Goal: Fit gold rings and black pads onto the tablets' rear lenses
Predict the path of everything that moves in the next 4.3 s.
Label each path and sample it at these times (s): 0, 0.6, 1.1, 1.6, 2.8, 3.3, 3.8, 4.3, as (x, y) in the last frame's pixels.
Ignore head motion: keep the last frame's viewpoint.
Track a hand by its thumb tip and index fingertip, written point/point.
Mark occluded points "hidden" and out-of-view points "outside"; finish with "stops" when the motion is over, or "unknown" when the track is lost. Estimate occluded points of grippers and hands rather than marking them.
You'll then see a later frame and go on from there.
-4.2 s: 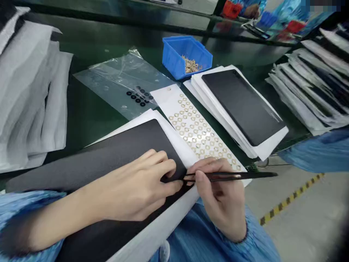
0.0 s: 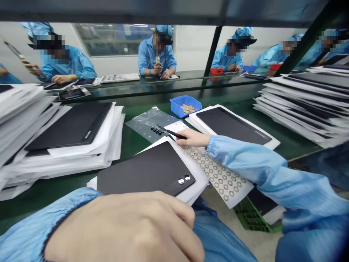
black tweezers: (174, 134) (177, 133) (189, 128) (182, 129) (193, 120) (193, 121) (199, 140) (208, 155)
black tablet with white foam liner: (146, 176) (148, 179) (137, 135) hidden (71, 127) stops
gold ring sticker: hidden hidden hidden hidden hidden hidden (191, 161) (194, 170)
left hand: (183, 255)/outside (159, 137)/(152, 139) (125, 107)/(122, 111) unknown
right hand: (178, 142)/(179, 144) (171, 137)/(177, 140) (182, 119)/(181, 127) (174, 130)/(180, 135) (189, 118)/(189, 122) (189, 119)/(190, 121) (191, 140)/(195, 147) (199, 154)/(202, 161)

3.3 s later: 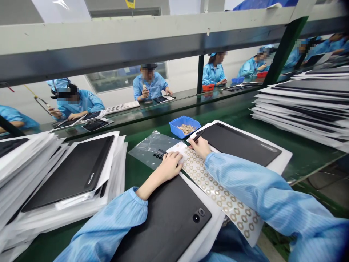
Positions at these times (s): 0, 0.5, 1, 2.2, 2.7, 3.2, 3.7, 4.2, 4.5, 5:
black tweezers: (194, 141) (203, 166) (216, 181) (214, 182) (219, 184) (224, 186) (226, 194) (200, 110) (185, 112) (163, 150)
gold ring sticker: hidden (199, 192) (204, 203) (202, 205) (203, 206) (203, 205) (202, 206) (189, 125) hidden hidden
left hand: (182, 163)/(183, 157) (182, 163)/(183, 156) (188, 210)/(195, 210) (188, 211)/(196, 212) (190, 214)/(201, 209) (195, 215)/(204, 210) (189, 200)/(197, 200) (189, 203)/(195, 202) (171, 177)/(173, 180) (151, 161)/(144, 176)
right hand: (189, 140)/(191, 141) (194, 168)/(200, 174) (206, 182)/(211, 189) (203, 186)/(209, 191) (206, 191)/(209, 195) (211, 193)/(211, 192) (213, 202)/(212, 202) (195, 120)/(193, 119) (184, 116)/(183, 118) (162, 153)/(165, 154)

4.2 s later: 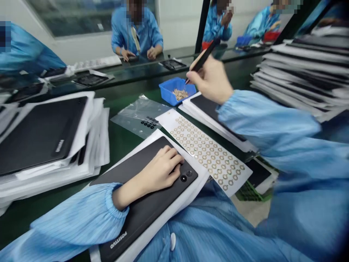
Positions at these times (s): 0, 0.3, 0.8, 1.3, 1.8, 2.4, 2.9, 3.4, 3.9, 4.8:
black tweezers: (202, 61) (180, 69) (152, 118) (154, 120) (153, 122) (154, 116) (154, 117) (161, 109) (198, 159) (193, 163)
clear plastic film with black pads: (140, 116) (140, 116) (140, 116) (142, 115) (146, 112) (148, 111) (145, 111) (142, 117) stops
small round black pad: hidden hidden hidden hidden hidden hidden hidden (157, 123) (189, 173) hidden
left hand: (178, 167)/(184, 166) (160, 144)/(162, 148) (138, 129)/(131, 144) (146, 133)/(138, 141) (143, 120)/(142, 135) (150, 125)/(151, 126) (151, 126)/(152, 127) (143, 132)/(136, 140) (174, 150)/(166, 158) (176, 155)/(172, 161)
right hand: (193, 75)/(190, 77) (178, 76)/(177, 79) (151, 121)/(154, 123) (151, 124)/(154, 124) (149, 126)/(153, 125) (151, 120)/(154, 125) (153, 120)/(155, 124) (160, 121)/(163, 125) (192, 172)/(195, 174) (192, 170)/(200, 174)

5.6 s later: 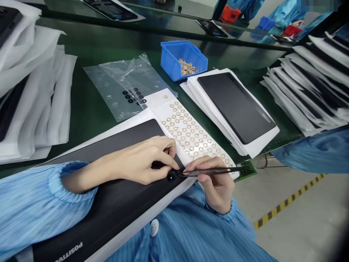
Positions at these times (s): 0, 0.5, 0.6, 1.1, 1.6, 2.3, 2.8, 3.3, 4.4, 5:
black tweezers: (213, 171) (219, 171) (219, 172) (219, 177) (219, 176) (218, 176) (219, 180) (218, 178) (225, 177) (291, 171)
left hand: (168, 166)/(180, 173) (166, 170)/(178, 177) (166, 170)/(178, 177) (166, 170)/(178, 178) (166, 170)/(177, 177) (165, 170)/(176, 179) (165, 170)/(176, 179) (166, 171)/(176, 179) (166, 170)/(174, 176) (164, 170)/(184, 176)
right hand: (202, 175)/(200, 170) (201, 170)/(201, 167) (200, 172)/(200, 169) (195, 174)/(198, 173) (196, 173)/(198, 174) (196, 174)/(198, 174) (194, 174)/(198, 175) (195, 175)/(198, 174) (204, 170)/(205, 172) (232, 161)/(234, 167)

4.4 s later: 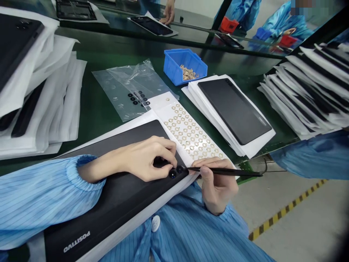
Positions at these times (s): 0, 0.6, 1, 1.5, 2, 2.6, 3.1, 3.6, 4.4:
black tweezers: (224, 172) (276, 159) (272, 164) (146, 73) (145, 68) (163, 116) (191, 88) (181, 98) (193, 92)
black tablet with white foam liner: (115, 186) (115, 186) (115, 186) (115, 186) (115, 186) (133, 170) (145, 166) outside outside
left hand: (169, 166)/(176, 172) (167, 167)/(185, 173) (165, 160)/(182, 168) (167, 158)/(179, 157) (165, 147)/(174, 145) (133, 123)/(130, 127) (125, 114)/(111, 126) outside (172, 121)/(177, 118)
right hand: (204, 166)/(205, 167) (228, 154)/(230, 159) (236, 161)/(237, 164) (133, 85)/(142, 89) (134, 76)/(142, 83) (158, 118)/(166, 125) (170, 100)/(176, 101) (166, 94)/(171, 108) (183, 90)/(185, 96)

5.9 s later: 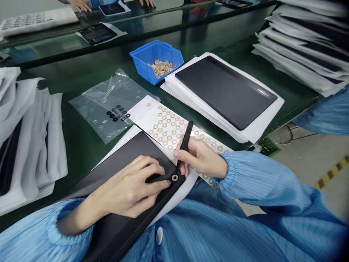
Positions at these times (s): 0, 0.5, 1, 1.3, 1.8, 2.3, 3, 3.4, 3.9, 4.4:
black tweezers: (184, 146) (185, 145) (193, 147) (193, 149) (193, 153) (199, 136) (136, 48) (118, 109) (120, 101) (116, 109)
clear plastic film with black pads: (112, 106) (112, 106) (112, 106) (112, 106) (112, 106) (112, 106) (112, 106) (112, 106) (109, 98) (114, 100)
gold ring sticker: (175, 178) (175, 177) (176, 177) (176, 177) (175, 177) (176, 168) hidden hidden hidden hidden
left hand: (154, 186)/(170, 184) (154, 186)/(171, 185) (162, 188)/(177, 178) (164, 189)/(177, 178) (165, 188)/(173, 181) (165, 184)/(171, 181) (94, 127)/(96, 136) (96, 127)/(89, 143) (104, 113)/(109, 121) (116, 116)/(118, 124)
right hand: (170, 153)/(178, 155) (171, 155)/(180, 155) (180, 156)/(182, 158) (181, 156)/(183, 160) (179, 164)/(182, 167) (184, 143)/(189, 147) (135, 61)/(137, 67) (116, 115)/(124, 116) (118, 108)/(125, 113) (113, 114)/(122, 119)

